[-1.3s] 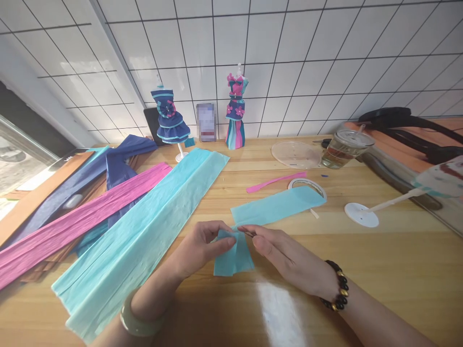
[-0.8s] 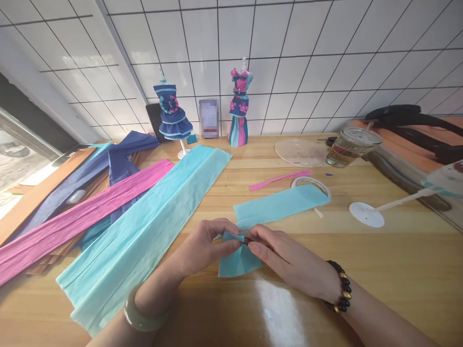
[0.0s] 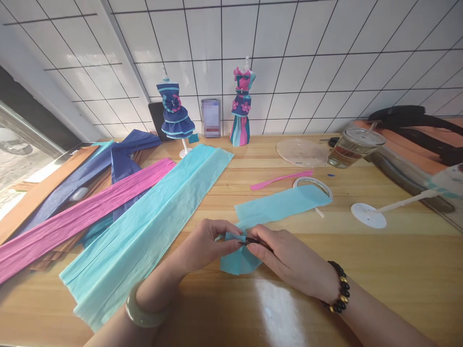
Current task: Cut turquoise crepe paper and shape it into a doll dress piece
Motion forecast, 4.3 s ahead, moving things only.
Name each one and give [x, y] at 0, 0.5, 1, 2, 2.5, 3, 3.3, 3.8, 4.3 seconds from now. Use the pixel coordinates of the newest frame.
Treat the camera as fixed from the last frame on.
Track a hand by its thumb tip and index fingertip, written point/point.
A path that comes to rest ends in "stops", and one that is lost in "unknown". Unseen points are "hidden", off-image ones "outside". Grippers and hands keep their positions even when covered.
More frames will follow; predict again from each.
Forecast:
right hand: [251, 243]/[256, 252] [251, 243]/[251, 250] [252, 243]/[252, 248] [251, 244]/[253, 246] [251, 242]/[253, 246] [250, 241]/[251, 246] stops

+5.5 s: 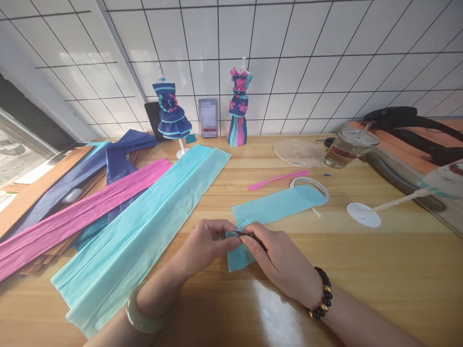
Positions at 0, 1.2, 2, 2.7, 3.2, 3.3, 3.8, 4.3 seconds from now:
small turquoise crepe paper piece: [239, 254] [241, 237] [235, 247] [238, 246] [242, 238] [242, 240] [240, 241] [239, 243]
black and gold thread snips: [253, 237] [273, 224] [251, 246] [265, 226] [271, 219] [270, 220] [265, 223] [263, 225]
left hand: [245, 240]/[249, 241] [238, 237]/[240, 235] [230, 220]/[234, 210] [234, 226]/[234, 211] [242, 254]/[238, 212] [240, 247]/[238, 213] [241, 237]/[237, 216] [240, 234]/[238, 239]
right hand: [247, 238]/[249, 249] [255, 225]/[257, 230] [256, 247]/[242, 242] [245, 234]/[244, 234] [253, 225]/[255, 229] [251, 227]/[254, 229] [246, 235]/[249, 228] [245, 236]/[247, 228]

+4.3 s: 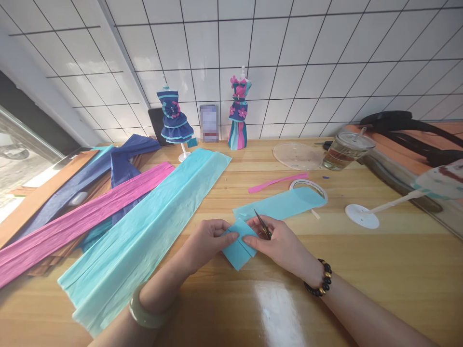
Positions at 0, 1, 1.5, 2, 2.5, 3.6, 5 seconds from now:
small turquoise crepe paper piece: [240, 244] [239, 234] [238, 239] [240, 244] [242, 245] [243, 251] [246, 255]
black and gold thread snips: [263, 226] [278, 219] [272, 235] [252, 229] [251, 231] [251, 234] [249, 235]
left hand: [240, 235]/[239, 240] [233, 228]/[231, 235] [240, 234]/[243, 240] [238, 231]/[240, 241] [239, 230]/[240, 239] [243, 237]/[243, 242] [242, 239]/[243, 248]
right hand: [246, 237]/[247, 229] [254, 221]/[258, 211] [250, 235]/[248, 227] [252, 231]/[250, 232] [249, 233]/[250, 237] [247, 235]/[247, 240] [247, 237]/[251, 248]

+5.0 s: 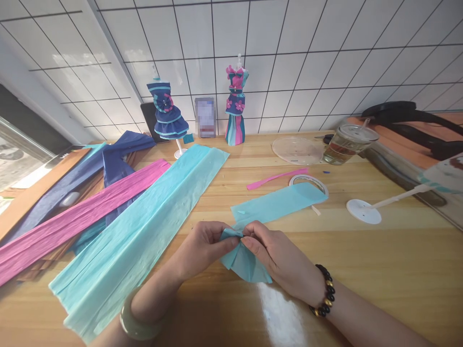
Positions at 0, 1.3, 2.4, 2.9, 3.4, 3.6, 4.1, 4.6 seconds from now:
black and gold thread snips: [247, 234] [247, 235] [249, 236] [249, 237] [247, 233] [247, 233] [246, 233] [250, 224]
left hand: [239, 240]/[241, 249] [237, 237]/[237, 225] [242, 235]/[238, 240] [244, 240]/[242, 243] [244, 237]/[242, 241] stops
right hand: [244, 237]/[249, 248] [245, 237]/[248, 244] [244, 238]/[247, 243] [243, 238]/[247, 243] [244, 237]/[247, 244] [245, 237]/[248, 244] [245, 235]/[248, 242] [252, 229]/[250, 234]

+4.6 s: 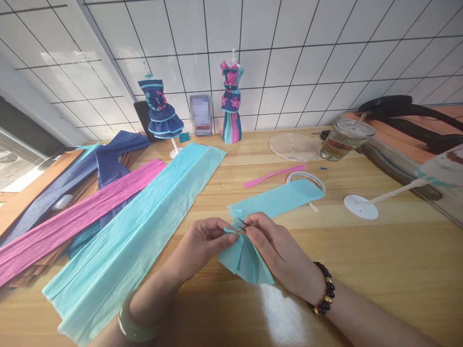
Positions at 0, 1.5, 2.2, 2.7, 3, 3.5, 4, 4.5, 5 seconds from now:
small turquoise crepe paper piece: [244, 254] [233, 247] [235, 247] [234, 244] [236, 259] [236, 245] [235, 241] [234, 239] [233, 233]
black and gold thread snips: [246, 224] [265, 224] [264, 224] [266, 220] [258, 226] [267, 217] stops
left hand: [238, 237]/[238, 239] [235, 235]/[234, 217] [236, 237]/[233, 213] [236, 238]/[232, 210] [240, 251]/[240, 217] [239, 247]/[234, 210] [237, 242]/[234, 209] [238, 235]/[242, 218] [236, 233]/[237, 233]
right hand: [249, 229]/[246, 233] [244, 230]/[244, 217] [243, 229]/[244, 216] [243, 225]/[246, 214] [237, 241]/[238, 223] [242, 228]/[246, 212] stops

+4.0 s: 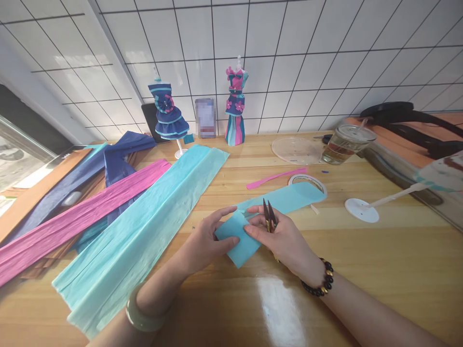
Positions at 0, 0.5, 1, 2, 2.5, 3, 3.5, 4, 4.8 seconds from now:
small turquoise crepe paper piece: [239, 239] [238, 237] [236, 232] [232, 232] [234, 230] [235, 230] [235, 230] [236, 228] [238, 235]
left hand: [240, 240]/[237, 209] [242, 233]/[246, 217] [240, 231]/[240, 231] [236, 227]/[237, 232] [236, 226]/[236, 229] [233, 223]/[237, 228] [232, 219]/[236, 232] [235, 222]/[240, 231] [240, 228]/[237, 234]
right hand: [246, 225]/[249, 212] [247, 224]/[251, 211] [246, 227]/[249, 211] [248, 229]/[247, 212] [251, 220]/[254, 205] [247, 226]/[249, 209] [247, 227]/[249, 209] [248, 224]/[250, 209] [248, 227]/[248, 212]

